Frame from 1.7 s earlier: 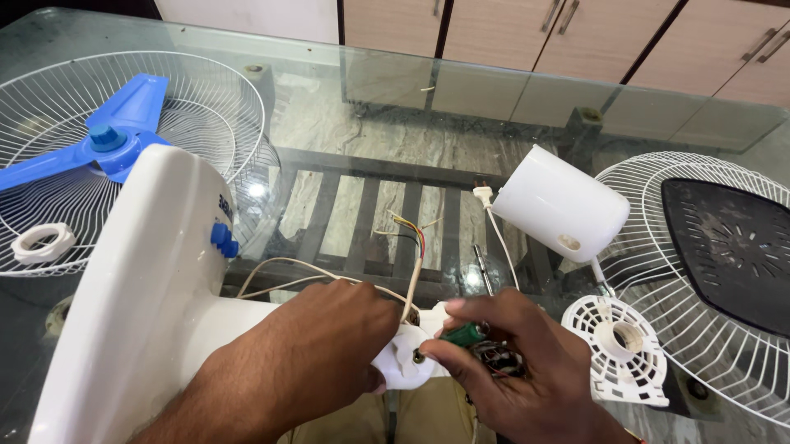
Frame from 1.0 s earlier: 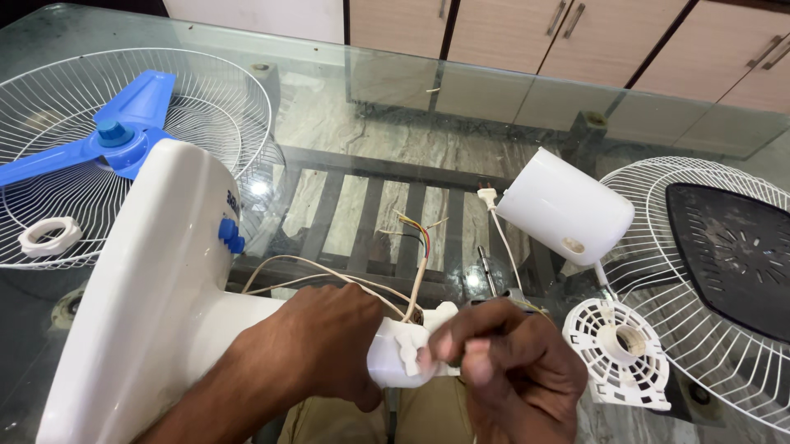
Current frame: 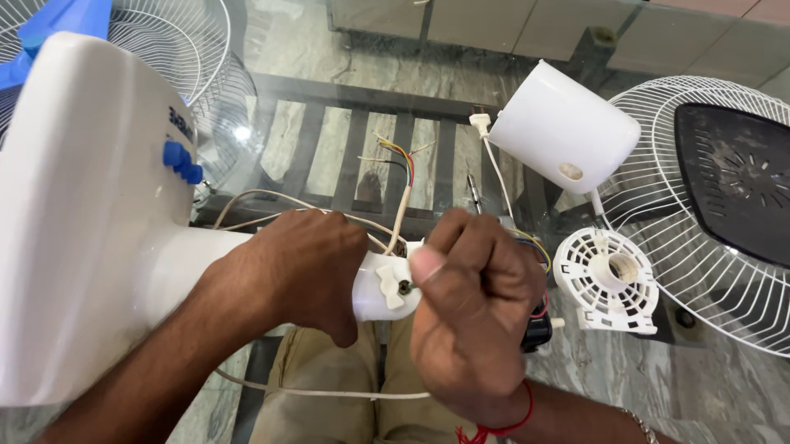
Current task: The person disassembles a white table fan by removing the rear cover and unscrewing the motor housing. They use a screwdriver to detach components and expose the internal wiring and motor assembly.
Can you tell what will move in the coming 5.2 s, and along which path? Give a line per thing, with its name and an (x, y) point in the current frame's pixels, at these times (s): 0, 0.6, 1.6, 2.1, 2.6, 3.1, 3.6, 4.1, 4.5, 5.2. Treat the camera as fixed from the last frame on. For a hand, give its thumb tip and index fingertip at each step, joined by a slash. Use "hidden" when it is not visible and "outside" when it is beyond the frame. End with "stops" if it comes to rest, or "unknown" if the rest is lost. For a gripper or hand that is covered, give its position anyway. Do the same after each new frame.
white table fan base with neck: (117, 237) (119, 232) (129, 237) stops
right hand: (429, 264)/(455, 307) (413, 360)/(495, 327) (440, 281)/(461, 324) (416, 304)/(463, 316) (494, 237)/(468, 294) (465, 214)/(483, 272) (507, 217)/(486, 290) (425, 252)/(478, 295) (456, 240)/(423, 309) (412, 243)/(450, 311)

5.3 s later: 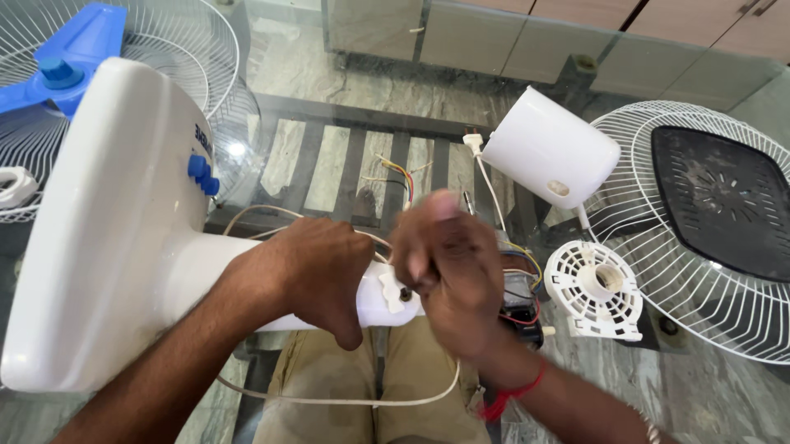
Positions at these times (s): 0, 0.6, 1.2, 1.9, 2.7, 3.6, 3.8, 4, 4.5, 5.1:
green-handled screwdriver: hidden (454, 292) (417, 286) (416, 289) (415, 292) (415, 293) (410, 294) (417, 291) (432, 285) (422, 287)
right hand: (449, 207)/(429, 264) (413, 286)/(450, 322) (495, 211)/(452, 267) (416, 283)/(459, 304) (478, 254)/(474, 309) (499, 277)/(450, 299) (489, 259)/(462, 316) (424, 288)/(428, 319) (491, 221)/(462, 270) (459, 247)/(472, 312)

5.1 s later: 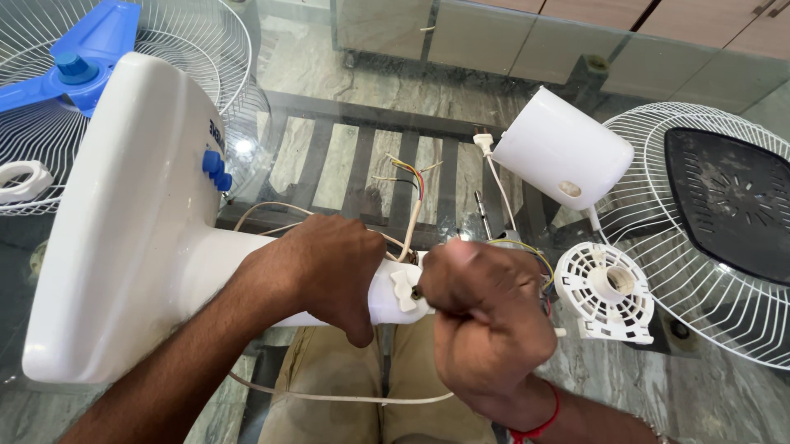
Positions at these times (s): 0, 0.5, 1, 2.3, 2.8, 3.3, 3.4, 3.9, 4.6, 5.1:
green-handled screwdriver: (437, 286) (428, 288) (428, 291) (466, 282) (458, 259) (426, 291) (471, 282) (479, 279) (489, 275) (484, 286)
right hand: (475, 246)/(486, 311) (502, 223)/(452, 268) (468, 276)/(486, 318) (404, 311)/(485, 309) (512, 190)/(460, 238) (461, 267)/(483, 313) (426, 280)/(475, 316) (470, 226)/(458, 291) (435, 269)/(481, 310) (450, 289)/(495, 309)

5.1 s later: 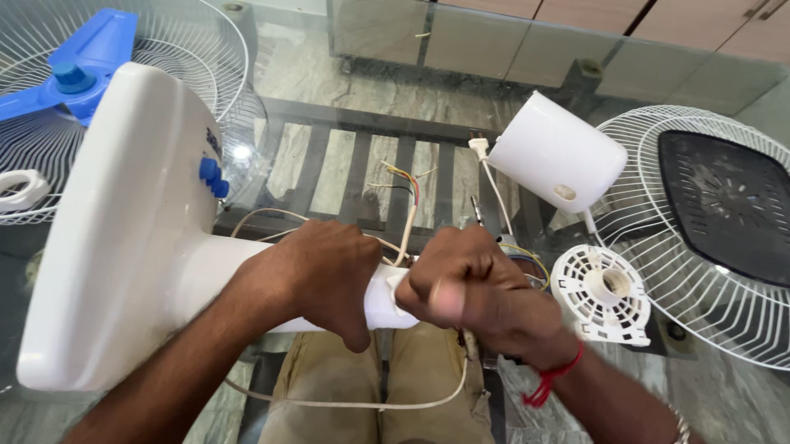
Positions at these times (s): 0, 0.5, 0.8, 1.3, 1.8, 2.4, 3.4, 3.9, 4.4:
white table fan base with neck: (154, 247) (158, 250) (160, 250) (162, 239) (160, 236) (160, 236) (164, 231) stops
green-handled screwdriver: (480, 289) (474, 300) (470, 307) hidden hidden hidden (460, 286) stops
left hand: (348, 336)/(335, 297) (351, 340)/(334, 299) (349, 337)/(338, 299) (385, 330)/(393, 247) (390, 207)/(392, 176) (410, 246)/(413, 219) (405, 254)/(385, 251) (406, 254)/(361, 267) (407, 260)/(369, 264)
right hand: (446, 292)/(490, 311) (498, 283)/(472, 324) (412, 308)/(482, 326) (461, 275)/(460, 325) (478, 273)/(460, 321) (418, 358)/(488, 318) (497, 257)/(470, 252) (415, 289)/(481, 311) (489, 242)/(455, 283)

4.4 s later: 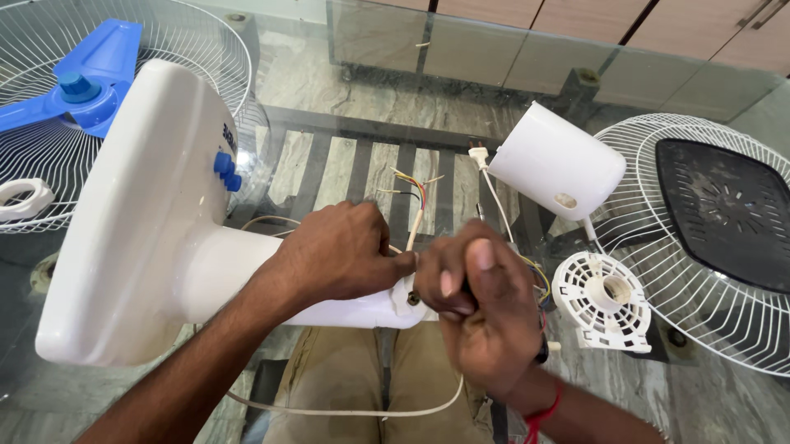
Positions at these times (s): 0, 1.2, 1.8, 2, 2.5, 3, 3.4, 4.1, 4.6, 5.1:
green-handled screwdriver: (452, 289) (450, 311) hidden hidden hidden (441, 293) (447, 285) hidden hidden (424, 300)
right hand: (486, 247)/(453, 288) (432, 368)/(492, 319) (498, 290)/(460, 308) (462, 323)/(457, 348) (446, 265)/(473, 315) (529, 248)/(487, 245) (487, 265)/(444, 265) (448, 281)/(466, 330) (471, 261)/(445, 309) (472, 311)/(474, 332)

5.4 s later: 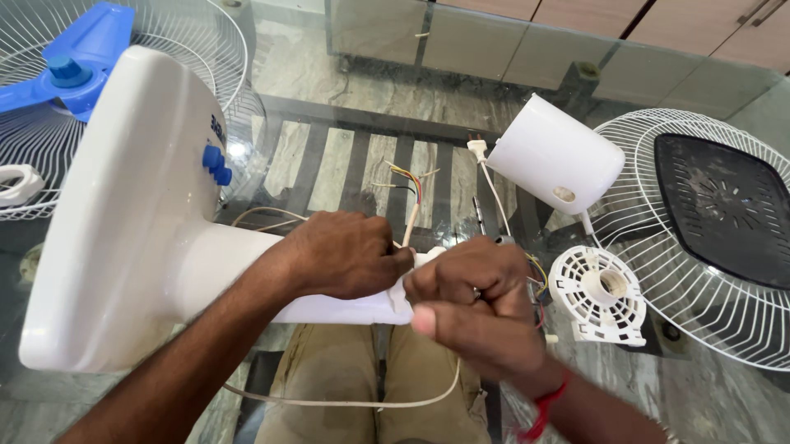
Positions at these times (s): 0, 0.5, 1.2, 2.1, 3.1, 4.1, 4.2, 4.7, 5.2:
green-handled screwdriver: (474, 292) (440, 281) (470, 289) hidden (442, 272) hidden hidden (417, 298) hidden
right hand: (429, 323)/(499, 305) (488, 258)/(441, 270) (411, 301)/(466, 331) (489, 273)/(456, 315) (493, 228)/(455, 261) (459, 257)/(483, 308) (483, 249)/(464, 306) (479, 309)/(461, 344) (426, 349)/(503, 317)

